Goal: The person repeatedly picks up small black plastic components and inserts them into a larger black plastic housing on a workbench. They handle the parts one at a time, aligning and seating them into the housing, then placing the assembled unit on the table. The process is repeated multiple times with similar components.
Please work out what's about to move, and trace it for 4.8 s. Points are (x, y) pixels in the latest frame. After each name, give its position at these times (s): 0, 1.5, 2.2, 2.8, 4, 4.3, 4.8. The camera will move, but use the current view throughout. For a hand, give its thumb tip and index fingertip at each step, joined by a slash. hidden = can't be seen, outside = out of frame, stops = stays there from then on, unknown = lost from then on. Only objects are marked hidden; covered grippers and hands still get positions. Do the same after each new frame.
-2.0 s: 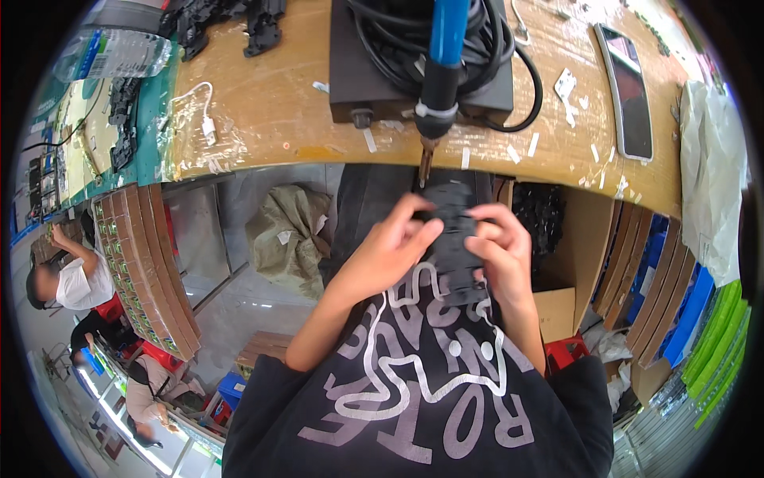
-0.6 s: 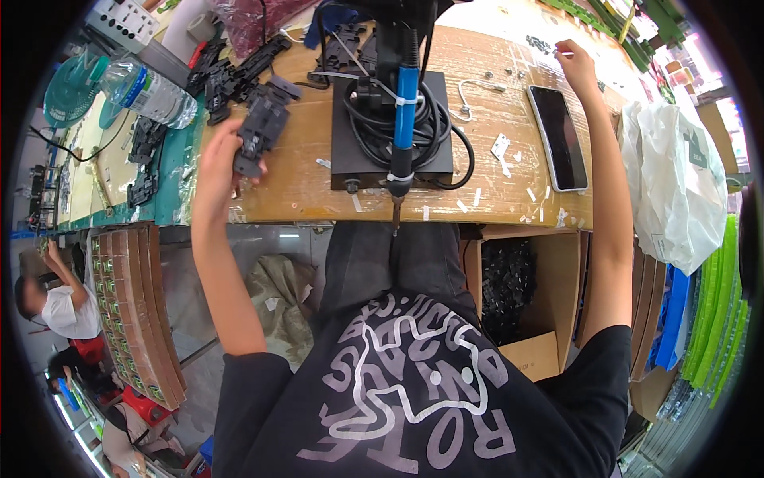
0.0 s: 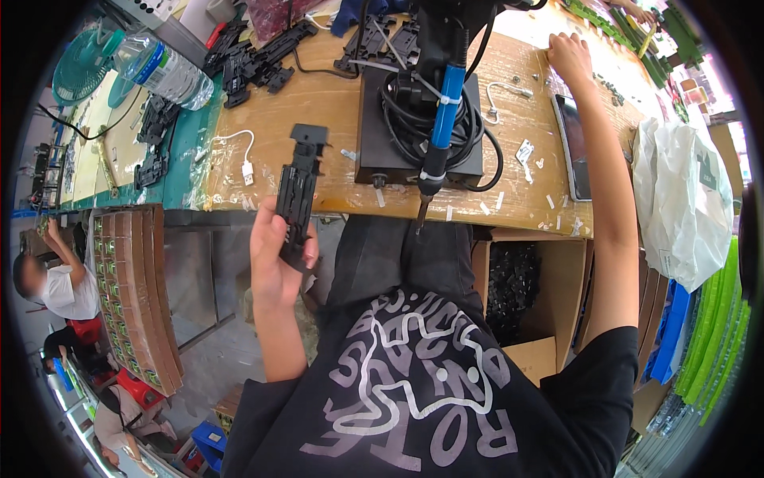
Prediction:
black plastic housing: (300, 195) (371, 280) (372, 275) (372, 275) (385, 310) stops
left hand: (276, 215)/(292, 201) (421, 286)/(398, 264) (416, 282)/(386, 267) (415, 281)/(385, 267) (426, 306)/(393, 291) stops
right hand: (560, 48)/(558, 46) (463, 277)/(471, 267) (456, 277)/(474, 267) (449, 277)/(462, 268) (442, 279)/(453, 270) stops

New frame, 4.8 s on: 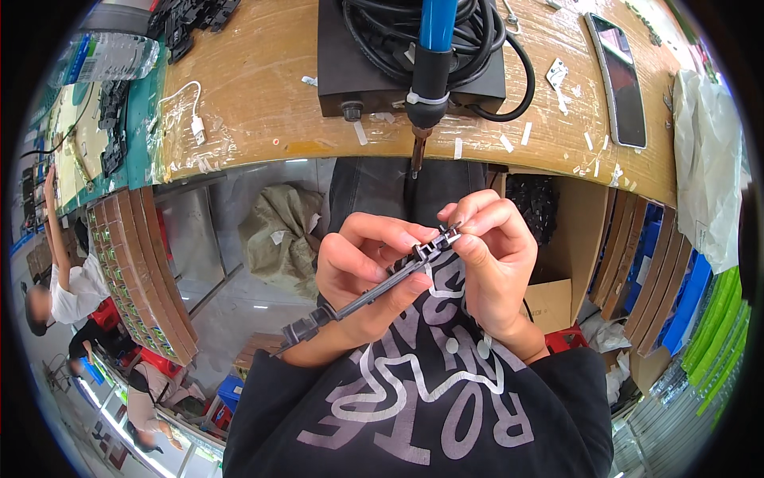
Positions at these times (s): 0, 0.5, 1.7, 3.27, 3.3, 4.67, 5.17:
black plastic housing: (370, 292) (374, 298) (405, 248) (404, 243) stops
left hand: (430, 280)/(377, 268) (432, 290)/(380, 275) (406, 210)/(405, 195) stops
right hand: (450, 243)/(465, 234) (454, 247)/(460, 222) (427, 245)/(423, 224) (426, 234)/(420, 220) (425, 233)/(419, 219) (429, 228)/(422, 216) (427, 225)/(422, 214)

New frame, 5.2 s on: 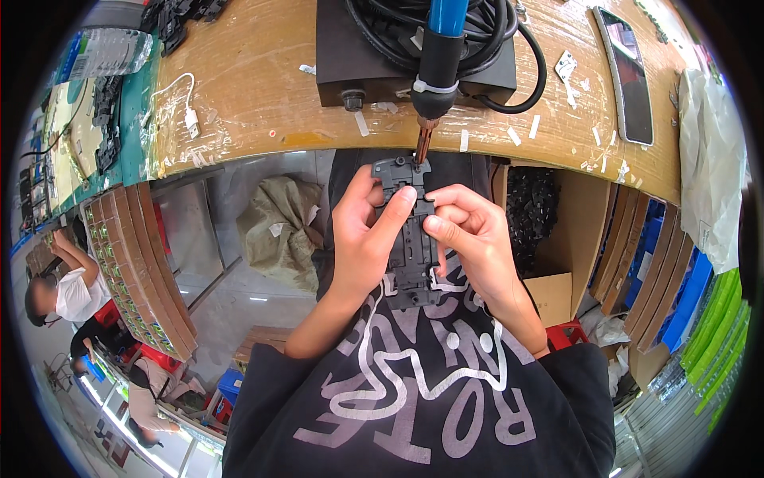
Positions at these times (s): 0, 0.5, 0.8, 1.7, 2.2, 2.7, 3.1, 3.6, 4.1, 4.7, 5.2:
black plastic housing: (407, 233) (408, 235) (408, 233) (410, 239) (555, 194) hidden hidden hidden hidden hidden hidden
black plastic housing: hidden hidden hidden hidden (167, 18) (167, 18) (173, 14) (158, 22) (121, 46) (308, 267) (355, 300)
small metal clip: hidden hidden hidden hidden hidden hidden hidden hidden hidden (494, 257) (461, 268)
left hand: (409, 192)/(407, 177) (410, 196)/(406, 181) (409, 194)/(408, 178) (412, 201)/(413, 181) (289, 208)/(303, 186) (183, 32)/(153, 40) (191, 27)/(159, 31) (187, 20)/(166, 28) (155, 50)/(142, 52) (397, 284)/(350, 251) (451, 298)/(395, 274)
right hand: (430, 220)/(425, 208) (431, 223)/(424, 210) (432, 222)/(424, 208) (431, 227)/(426, 214) (558, 196)/(560, 196) (649, 219)/(655, 218) (662, 51)/(665, 44) outside (678, 44)/(679, 43) (486, 264)/(508, 254) (460, 278)/(481, 264)

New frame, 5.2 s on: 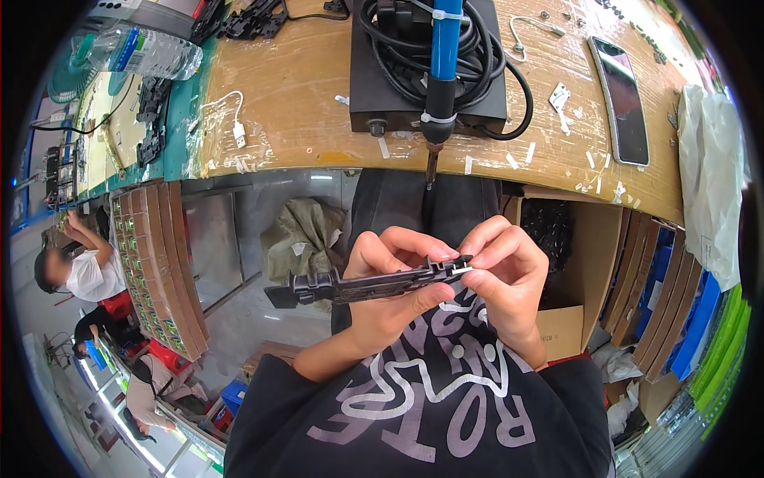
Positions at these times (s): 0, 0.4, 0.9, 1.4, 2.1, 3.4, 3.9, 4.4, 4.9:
black plastic housing: (368, 284) (375, 303) (411, 342) (416, 279) (420, 251) (419, 250) stops
left hand: (451, 294)/(403, 270) (449, 302)/(403, 279) (428, 276)/(450, 268) (423, 235)/(427, 221) (419, 211)/(417, 193) (416, 208)/(414, 193) (416, 206)/(414, 189) stops
right hand: (460, 280)/(478, 268) (457, 274)/(474, 259) (477, 295)/(484, 287) (446, 236)/(446, 216) (436, 251)/(435, 226) (436, 246)/(435, 225) (435, 243)/(433, 221) (437, 241)/(435, 220) (437, 238)/(432, 204)

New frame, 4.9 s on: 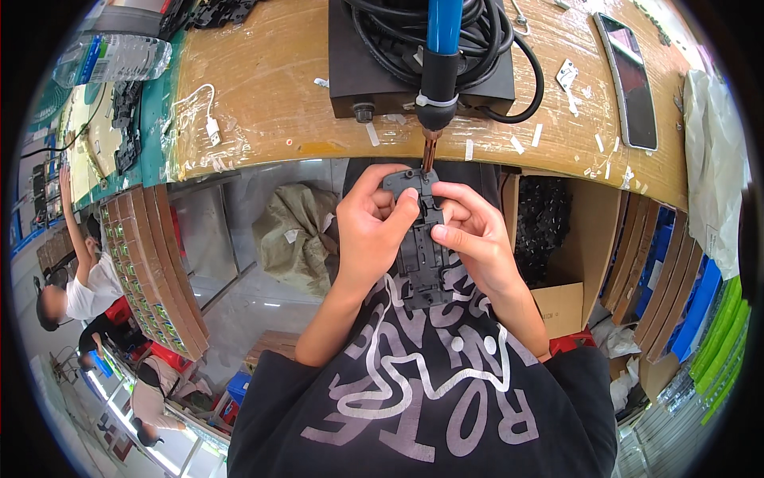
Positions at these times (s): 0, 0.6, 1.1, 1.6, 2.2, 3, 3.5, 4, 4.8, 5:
black plastic housing: (222, 11) (222, 11) (222, 11) (222, 11) (222, 11) outside outside (267, 100) (350, 230) (362, 244)
small metal clip: hidden hidden hidden hidden hidden hidden hidden hidden (526, 238) (457, 260)
left hand: (413, 192)/(408, 171) (414, 192)/(417, 176) (412, 188)/(416, 176) (407, 186)/(410, 177) (305, 193)/(308, 179) outside (215, 1)/outside (259, 119)/(280, 96) (374, 252)/(354, 217) (389, 262)/(372, 233)
right hand: (437, 230)/(430, 192) (439, 231)/(430, 191) (438, 227)/(429, 188) (434, 224)/(423, 191) (554, 208)/(555, 212) (676, 200)/(682, 199) (643, 18)/(636, 5) outside (529, 242)/(546, 228) (464, 268)/(473, 260)

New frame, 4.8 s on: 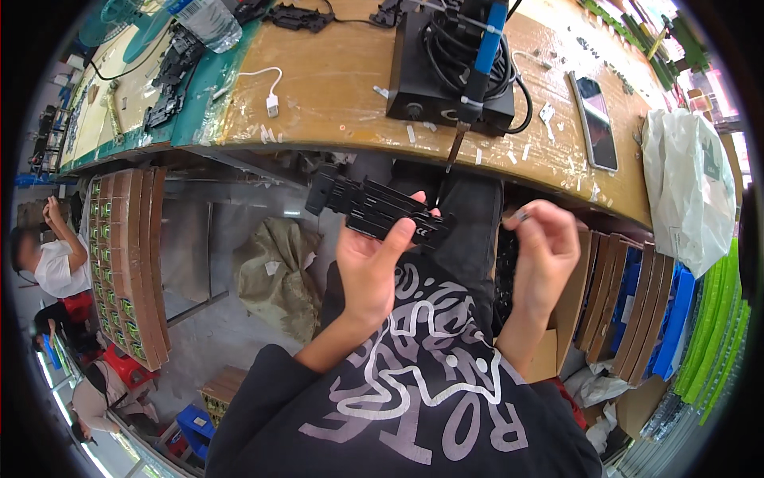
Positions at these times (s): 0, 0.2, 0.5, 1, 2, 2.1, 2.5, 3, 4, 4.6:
black plastic housing: (380, 209) (386, 225) (383, 239) (381, 241) (388, 252) (390, 253) (391, 265) (419, 295) (430, 238) (429, 240)
small metal clip: (523, 217) (468, 241) (452, 241) (453, 235) (459, 234) (460, 235) (461, 241) hidden hidden hidden
left hand: (405, 221)/(389, 193) (414, 235)/(401, 211) (418, 244)/(408, 220) (418, 243)/(412, 217) (425, 251)/(401, 231) (426, 252)/(402, 232) (428, 263)/(405, 241) (434, 249)/(428, 222) (434, 200)/(434, 189) (433, 203)/(434, 194)
right hand: (526, 221)/(538, 207) (473, 249)/(482, 238) (456, 249)/(473, 239) (455, 243)/(472, 233) (462, 237)/(484, 236) (463, 239)/(485, 238) (465, 243)/(488, 244) (479, 245)/(482, 233) (449, 243)/(447, 228) (450, 244)/(449, 230)

